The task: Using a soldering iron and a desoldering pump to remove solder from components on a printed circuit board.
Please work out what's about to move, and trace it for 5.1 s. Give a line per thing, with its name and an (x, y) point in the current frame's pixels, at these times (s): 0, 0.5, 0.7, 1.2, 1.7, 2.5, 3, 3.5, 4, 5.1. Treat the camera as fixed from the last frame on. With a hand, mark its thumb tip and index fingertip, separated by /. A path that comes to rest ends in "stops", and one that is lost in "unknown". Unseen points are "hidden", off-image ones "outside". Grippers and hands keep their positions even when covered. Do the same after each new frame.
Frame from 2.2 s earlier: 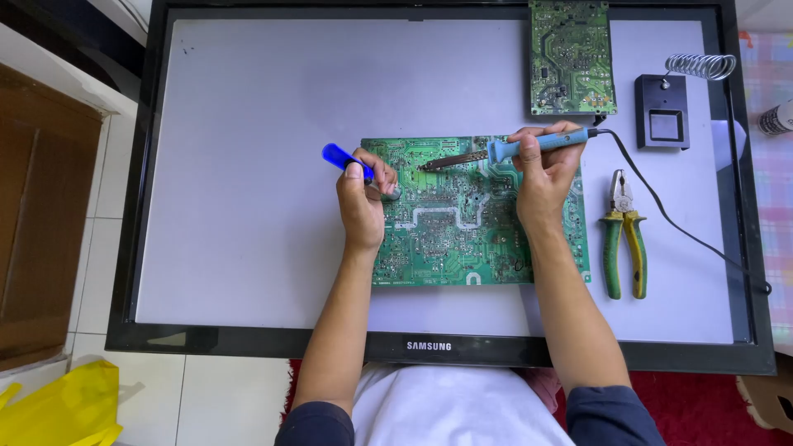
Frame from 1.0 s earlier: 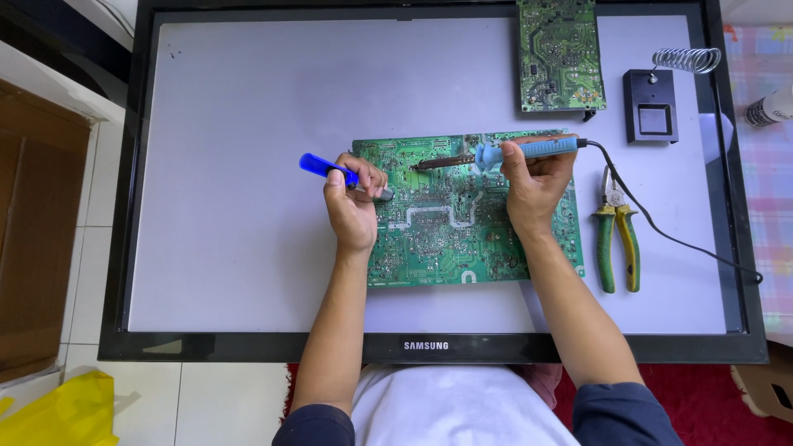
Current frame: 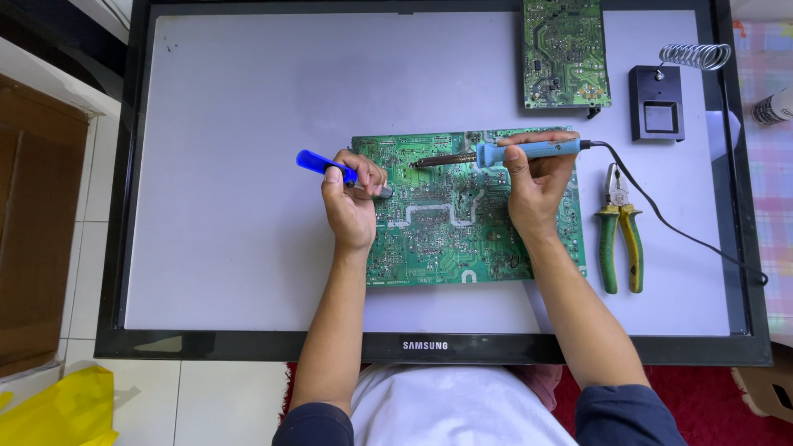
blue and silver desoldering pump: (346, 175) (345, 175) (347, 176) (348, 176) (358, 182) (364, 174) (359, 176) (357, 174) (359, 175) (371, 112)
left hand: (333, 166)/(363, 183) (334, 166)/(364, 183) (335, 167)/(364, 184) (344, 166)/(369, 182) (324, 172)/(370, 198) (370, 171)/(383, 190) (362, 172)/(379, 192) (360, 171)/(378, 191) (361, 172)/(378, 192) (372, 96)/(391, 123)

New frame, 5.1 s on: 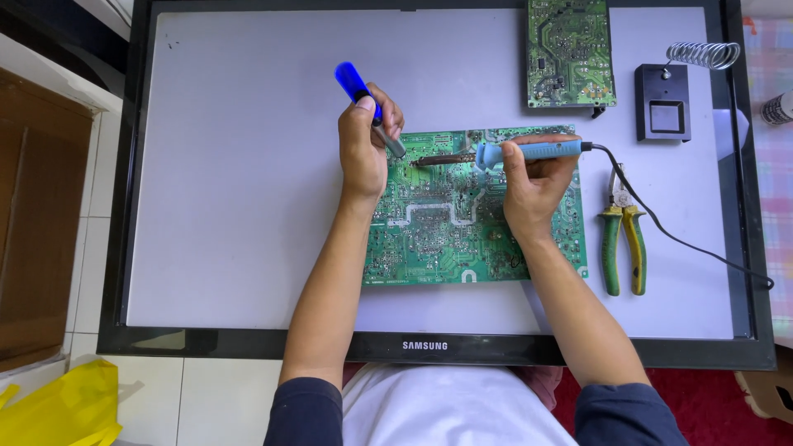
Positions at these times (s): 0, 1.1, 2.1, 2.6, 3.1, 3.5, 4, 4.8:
blue and silver desoldering pump: (370, 113) (383, 118) (357, 158) (374, 151) (369, 151) (367, 150) (361, 133) (373, 121)
left hand: (371, 96)/(391, 124) (382, 104)/(401, 128) (315, 141)/(366, 174) (377, 146)/(392, 168) (373, 149)/(388, 167) (370, 147)/(385, 166) (356, 122)/(378, 142) (368, 106)/(391, 127)
right hand: (509, 142)/(538, 143) (532, 137)/(555, 140) (522, 128)/(540, 132) (514, 141)/(540, 141) (515, 156)/(544, 148) (512, 175)/(540, 156) (509, 182)/(535, 159) (506, 164)/(532, 156)

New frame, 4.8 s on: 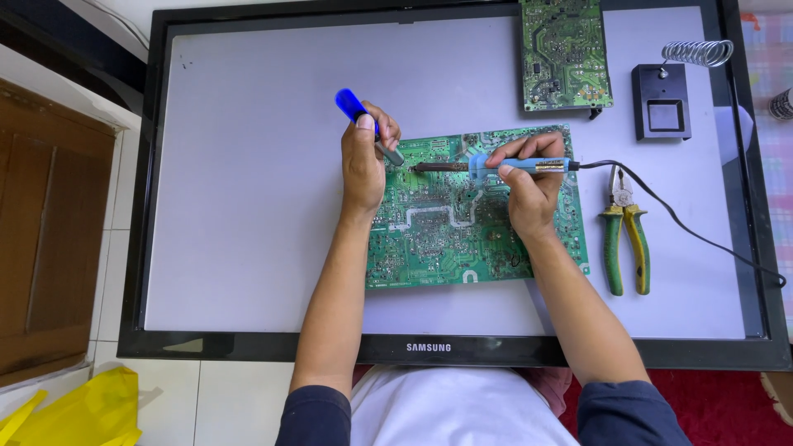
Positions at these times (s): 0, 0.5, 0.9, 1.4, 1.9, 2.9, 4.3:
light blue soldering iron: (491, 167) (489, 169) (505, 164) (505, 154) (492, 152) stops
blue and silver desoldering pump: (370, 128) (376, 126) (387, 129) (372, 135) (361, 168) (370, 164) (358, 162)
left hand: (365, 114)/(388, 133) (371, 110)/(394, 131) (384, 120)/(404, 137) (387, 122)/(392, 128) (326, 153)/(371, 183) (374, 162)/(388, 181) (355, 154)/(375, 172)
right hand: (502, 166)/(526, 157) (496, 168)/(525, 161) (520, 159)/(547, 153) (523, 148)/(549, 144) (513, 134)/(535, 136) (511, 137)/(535, 138) (515, 129)/(537, 134)

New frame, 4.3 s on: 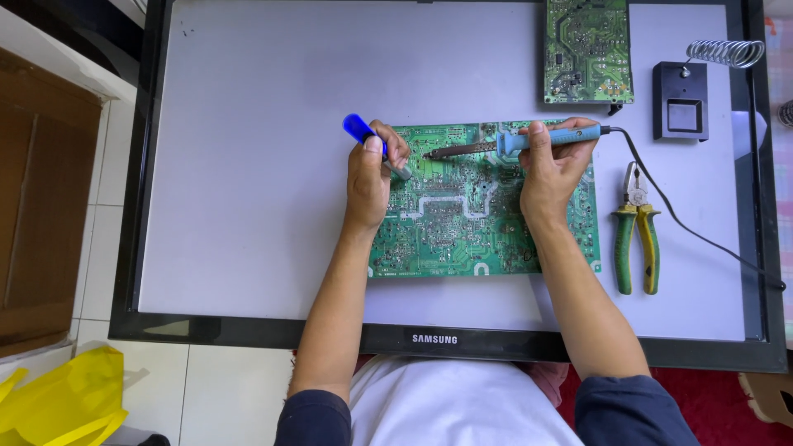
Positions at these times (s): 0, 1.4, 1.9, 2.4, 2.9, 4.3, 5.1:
blue and silver desoldering pump: (378, 146) (370, 128) (364, 131) (365, 130) (366, 129) (396, 109) (397, 113)
left hand: (375, 137)/(395, 157) (361, 115)/(387, 135) (353, 118)/(377, 137) (356, 116)/(380, 135) (357, 115)/(381, 134) (390, 94)/(411, 116) (391, 96)/(414, 119)
right hand: (539, 121)/(562, 128) (544, 131)/(561, 131) (544, 135)/(565, 133) (532, 143)/(558, 141) (522, 150)/(551, 148) (519, 142)/(545, 145) (519, 142)/(545, 142)

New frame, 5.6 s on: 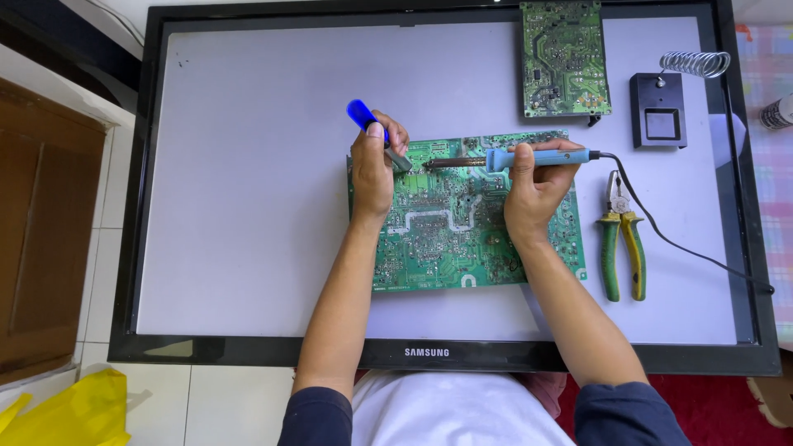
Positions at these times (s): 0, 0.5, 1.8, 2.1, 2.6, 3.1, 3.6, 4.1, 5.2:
light blue soldering iron: (506, 160) (519, 155) (477, 149) (492, 151) (525, 168) (496, 157) (463, 153) (492, 175) (486, 153)
blue and silver desoldering pump: (380, 136) (371, 138) (322, 184) stops
left hand: (375, 122)/(397, 143) (387, 127)/(394, 133) (301, 170)/(327, 186) (292, 174)/(321, 187) (276, 170)/(311, 174) (288, 165)/(320, 172) (286, 165)/(317, 176) (285, 164)/(318, 170) (287, 164)/(319, 177)
right hand: (525, 143)/(543, 148) (546, 136)/(562, 139) (481, 125)/(502, 115) (519, 128)/(531, 127) (558, 143)/(567, 144) (518, 130)/(530, 127) (465, 139)/(477, 125) (513, 156)/(525, 156) (508, 123)/(518, 111)

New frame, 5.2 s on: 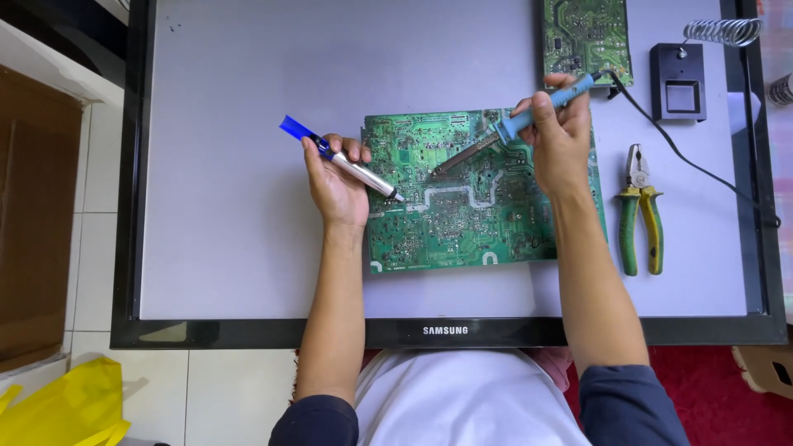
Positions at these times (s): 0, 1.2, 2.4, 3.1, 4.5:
light blue soldering iron: (512, 126) (472, 112) (518, 189) (517, 169) (521, 127)
right hand: (539, 94)/(547, 81) (470, 102)/(467, 88) (537, 179)/(557, 184) (530, 153)/(548, 163) (561, 86)/(556, 95)

